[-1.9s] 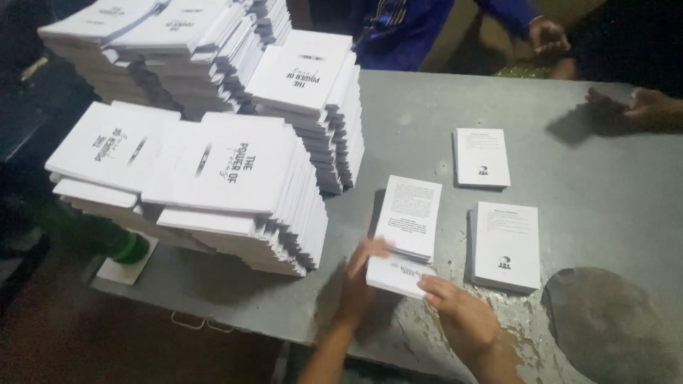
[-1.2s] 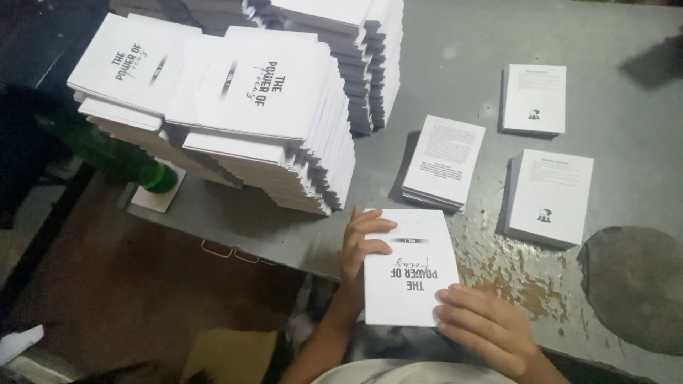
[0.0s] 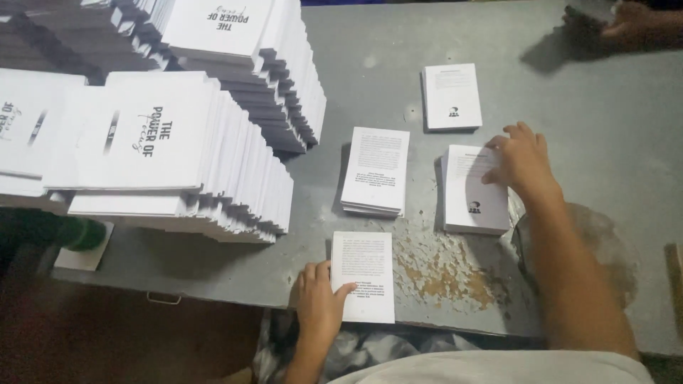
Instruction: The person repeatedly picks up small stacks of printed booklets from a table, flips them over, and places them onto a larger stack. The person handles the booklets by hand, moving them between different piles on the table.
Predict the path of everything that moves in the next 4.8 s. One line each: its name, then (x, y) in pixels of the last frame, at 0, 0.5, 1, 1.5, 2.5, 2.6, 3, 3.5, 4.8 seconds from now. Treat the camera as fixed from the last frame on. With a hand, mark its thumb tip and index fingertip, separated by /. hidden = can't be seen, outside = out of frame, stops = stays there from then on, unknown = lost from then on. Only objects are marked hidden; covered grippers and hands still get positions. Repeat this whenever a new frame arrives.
white booklet section with title page: (363, 276) (361, 278) (362, 278) (365, 279) (362, 283) (363, 282) (361, 282) (365, 292) (415, 293)
white booklet section with logo page: (476, 186) (473, 180) (474, 180) (473, 179) (473, 182) (473, 182) (488, 220) (430, 307) hidden
left hand: (352, 286)/(331, 265) (357, 286)/(334, 250) (358, 286)/(338, 254) (359, 285)/(342, 258) (356, 289)/(340, 263) (357, 289)/(340, 263) (356, 289)/(339, 265) (357, 305)/(350, 282) (393, 339)/(402, 321)
right hand: (487, 181)/(488, 147) (497, 179)/(504, 173) (493, 181)/(497, 181) (494, 185)/(493, 188) (493, 189)/(495, 192) (495, 188)/(494, 190) (531, 209)/(533, 212) (444, 294)/(461, 254) (430, 337)/(435, 302)

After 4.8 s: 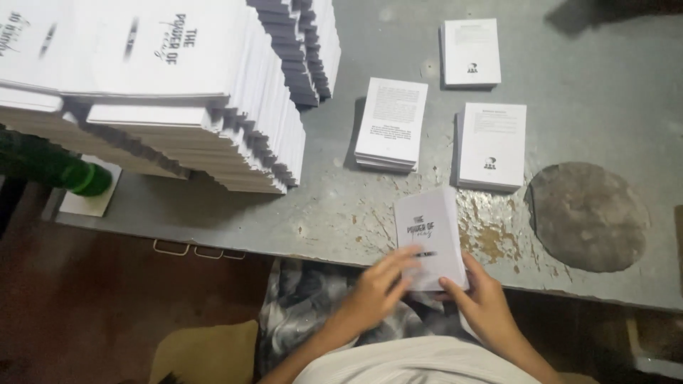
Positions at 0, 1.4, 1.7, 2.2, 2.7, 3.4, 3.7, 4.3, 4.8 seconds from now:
white booklet section with title page: (429, 239) (401, 244) (406, 235) (394, 219) (397, 261) (388, 208) (415, 2) outside outside
left hand: (407, 278)/(417, 261) (370, 236)/(365, 231) (370, 235)/(369, 223) (366, 234)/(357, 215) (358, 243)/(371, 232) (339, 223)/(343, 215) (339, 204)/(353, 202) (343, 201)/(354, 206) (345, 201)/(357, 208)
right hand: (441, 282)/(447, 251) (425, 240)/(418, 227) (432, 242)/(431, 222) (431, 231)/(441, 212) (405, 244)/(392, 231) (418, 221)/(423, 206) (461, 37)/(458, 27) outside outside

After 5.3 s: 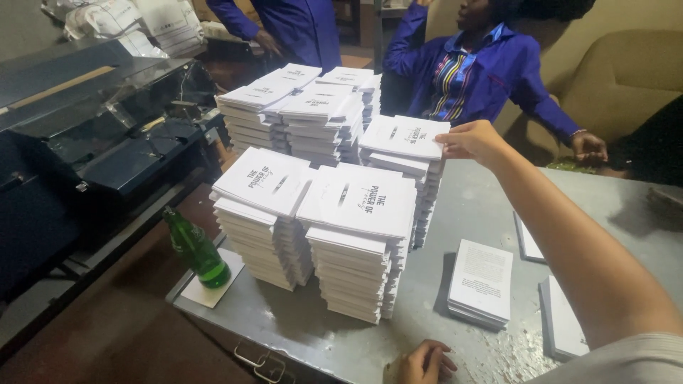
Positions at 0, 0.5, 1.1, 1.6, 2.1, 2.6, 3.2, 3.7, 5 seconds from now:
white booklet section with title page: (481, 277) (481, 277) (481, 277) (483, 270) (480, 292) (471, 329) outside stops
white booklet section with logo page: (566, 317) (566, 317) (566, 317) (566, 317) (566, 317) (566, 317) (566, 317) (566, 317) (593, 321)
left hand: (440, 346)/(450, 356) (438, 355)/(449, 360) (444, 357)/(453, 360) (476, 305)/(482, 307) (484, 289)/(479, 297) (482, 307)/(474, 316) (543, 372)/outside (583, 377)/outside (585, 356)/(576, 343)
right hand: (435, 140)/(439, 139) (473, 148)/(483, 138) (495, 283)/(506, 254) (506, 291)/(506, 281) (511, 300)/(501, 280) (517, 323)/(505, 304) (582, 358)/(569, 340) (604, 331)/(598, 295) (618, 319)/(621, 328)

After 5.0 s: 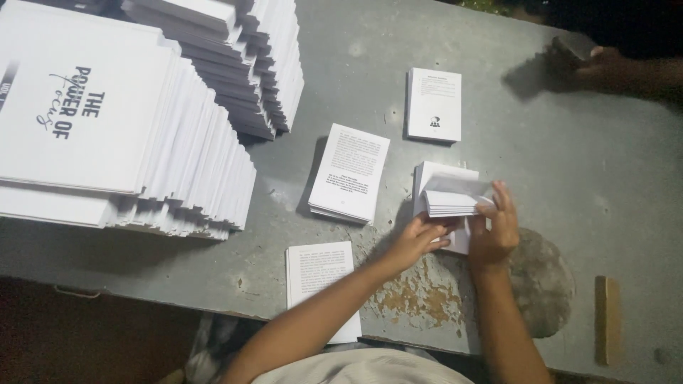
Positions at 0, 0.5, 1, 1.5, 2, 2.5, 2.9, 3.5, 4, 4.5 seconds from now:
white booklet section with title page: (322, 286) (322, 286) (322, 286) (337, 295) (357, 303) (356, 284) (356, 277) (360, 271) (334, 292) outside
white booklet section with logo page: (457, 201) (448, 213) (461, 237) (385, 319) hidden hidden hidden hidden hidden hidden
left hand: (442, 234)/(439, 218) (434, 223)/(436, 212) (275, 316)/(277, 352) (320, 348)/(314, 347) (336, 322)/(320, 281) (330, 314)/(320, 289) (327, 307)/(323, 297) (323, 292)/(320, 275) (315, 311)/(322, 287) (298, 267)/(305, 267)
right hand: (478, 200)/(479, 208) (463, 210)/(483, 187) (481, 231)/(497, 213) (407, 303)/(412, 271) (387, 346)/(379, 315) (381, 300)/(382, 274) (372, 269)/(382, 276) (369, 276)/(363, 262) (345, 320)/(341, 313) outside

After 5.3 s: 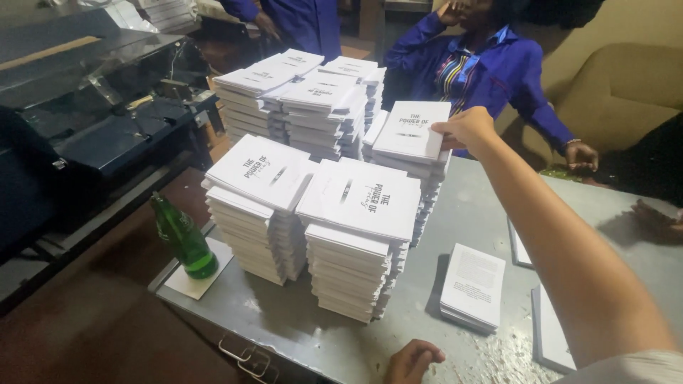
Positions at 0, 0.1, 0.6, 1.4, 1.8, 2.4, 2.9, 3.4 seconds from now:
white booklet section with title page: (414, 128) (413, 131) (414, 134) (425, 138) stops
left hand: (428, 350)/(439, 355) (428, 350)/(437, 356) (430, 353)/(437, 361) (428, 356)/(438, 356) (433, 350)/(442, 351) (471, 281)/(456, 278) (475, 280)/(459, 279) (466, 284)/(464, 281)
right hand: (431, 129)/(442, 128) (431, 130)/(443, 129) (436, 133)/(457, 137) (483, 284)/(490, 256) (495, 289)/(494, 291) (488, 291)/(489, 291) (488, 282)/(495, 274) (484, 291)/(495, 275)

